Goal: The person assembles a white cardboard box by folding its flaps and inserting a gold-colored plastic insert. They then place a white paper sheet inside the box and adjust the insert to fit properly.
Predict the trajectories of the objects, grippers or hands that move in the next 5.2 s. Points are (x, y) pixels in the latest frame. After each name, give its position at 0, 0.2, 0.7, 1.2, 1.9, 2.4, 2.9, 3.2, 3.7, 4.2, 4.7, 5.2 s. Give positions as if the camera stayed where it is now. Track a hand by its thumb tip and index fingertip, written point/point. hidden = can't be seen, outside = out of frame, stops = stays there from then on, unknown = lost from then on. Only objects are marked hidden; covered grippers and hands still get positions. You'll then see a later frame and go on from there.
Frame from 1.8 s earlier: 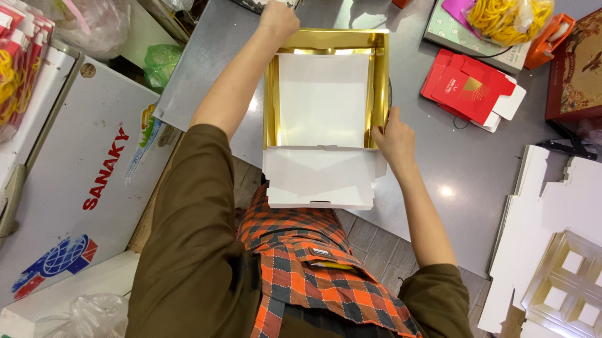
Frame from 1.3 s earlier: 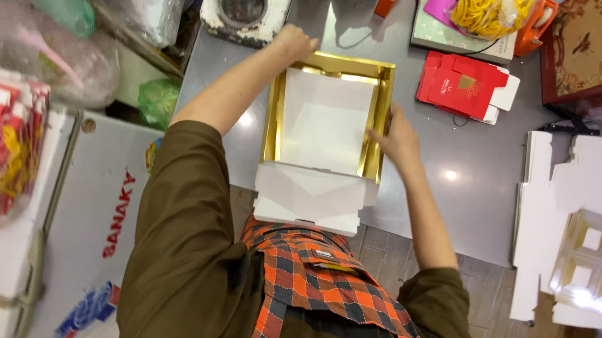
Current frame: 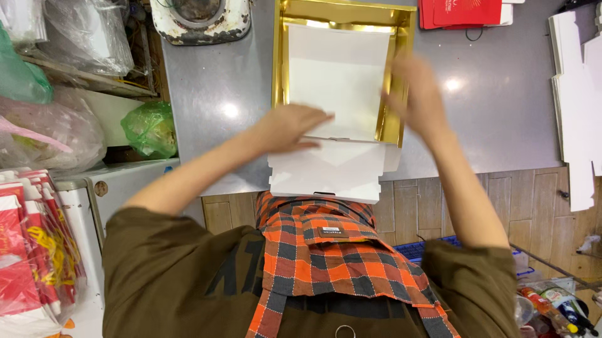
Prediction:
gold and white cardboard box: (339, 80) (339, 88) (361, 85) (402, 16) (372, 48) (353, 63) (354, 66) (353, 73) (354, 71) (349, 70) (351, 76) (352, 76)
left hand: (317, 145)/(325, 120) (272, 153)/(272, 151) (284, 116)/(256, 87) (267, 42)/outside (290, 96)/(267, 43) (308, 136)/(304, 114) (312, 127)/(315, 119) (333, 133)/(336, 127) (333, 134)/(333, 127) (332, 139)/(338, 134) (290, 135)/(290, 132) (289, 136)/(293, 123)
right hand: (385, 90)/(390, 68) (404, 154)/(395, 147) (440, 154)/(482, 119) (522, 68)/(523, 29) (453, 106)/(471, 100) (396, 131)/(404, 117) (366, 139)/(375, 127) (344, 141)/(349, 127) (346, 138)/(349, 126) (362, 145)/(368, 134) (389, 150)/(398, 133) (390, 148)/(400, 133)

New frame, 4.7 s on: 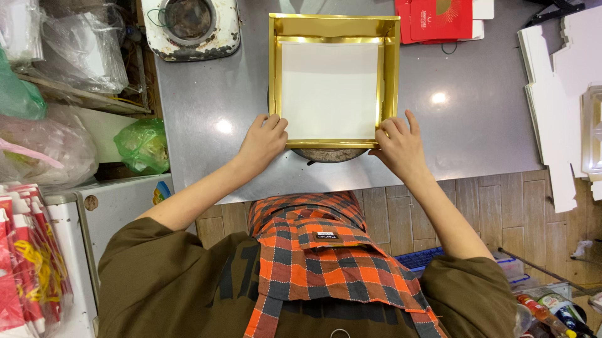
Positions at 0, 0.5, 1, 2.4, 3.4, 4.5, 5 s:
gold and white cardboard box: (332, 83) (333, 83) (332, 81) (334, 100) (336, 100) stops
left hand: (274, 140)/(275, 137) (274, 141)/(277, 128) (272, 141)/(273, 134) (349, 159)/(348, 119) (353, 154)/(351, 114) (357, 155)/(351, 115) (361, 155)/(354, 116)
right hand: (372, 154)/(379, 136) (373, 152)/(382, 137) (371, 151)/(384, 137) (365, 31)/(374, 29) (363, 23)/(369, 27) (353, 30)/(363, 26) (354, 26)/(361, 26)

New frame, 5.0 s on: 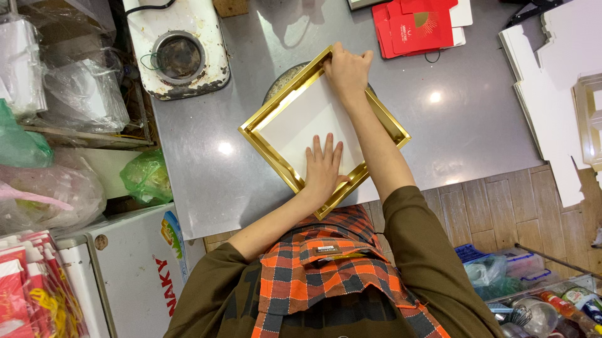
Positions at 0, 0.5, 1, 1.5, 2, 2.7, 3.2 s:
gold and white cardboard box: (324, 130) (323, 129) (328, 137) (320, 131) (322, 128) (319, 125) (367, 97)
left hand: (350, 179)/(339, 142) (356, 174)/(343, 138) (279, 159)/(255, 153) (320, 139)/(293, 117) (368, 144)/(355, 109) (268, 140)/(255, 144) (303, 136)/(285, 119)
right hand: (330, 59)/(336, 58) (325, 55)/(330, 51) (371, 103)/(364, 84) (372, 114)/(369, 88) (371, 113)/(369, 90) (366, 118)/(369, 95) (432, 109)/(437, 79)

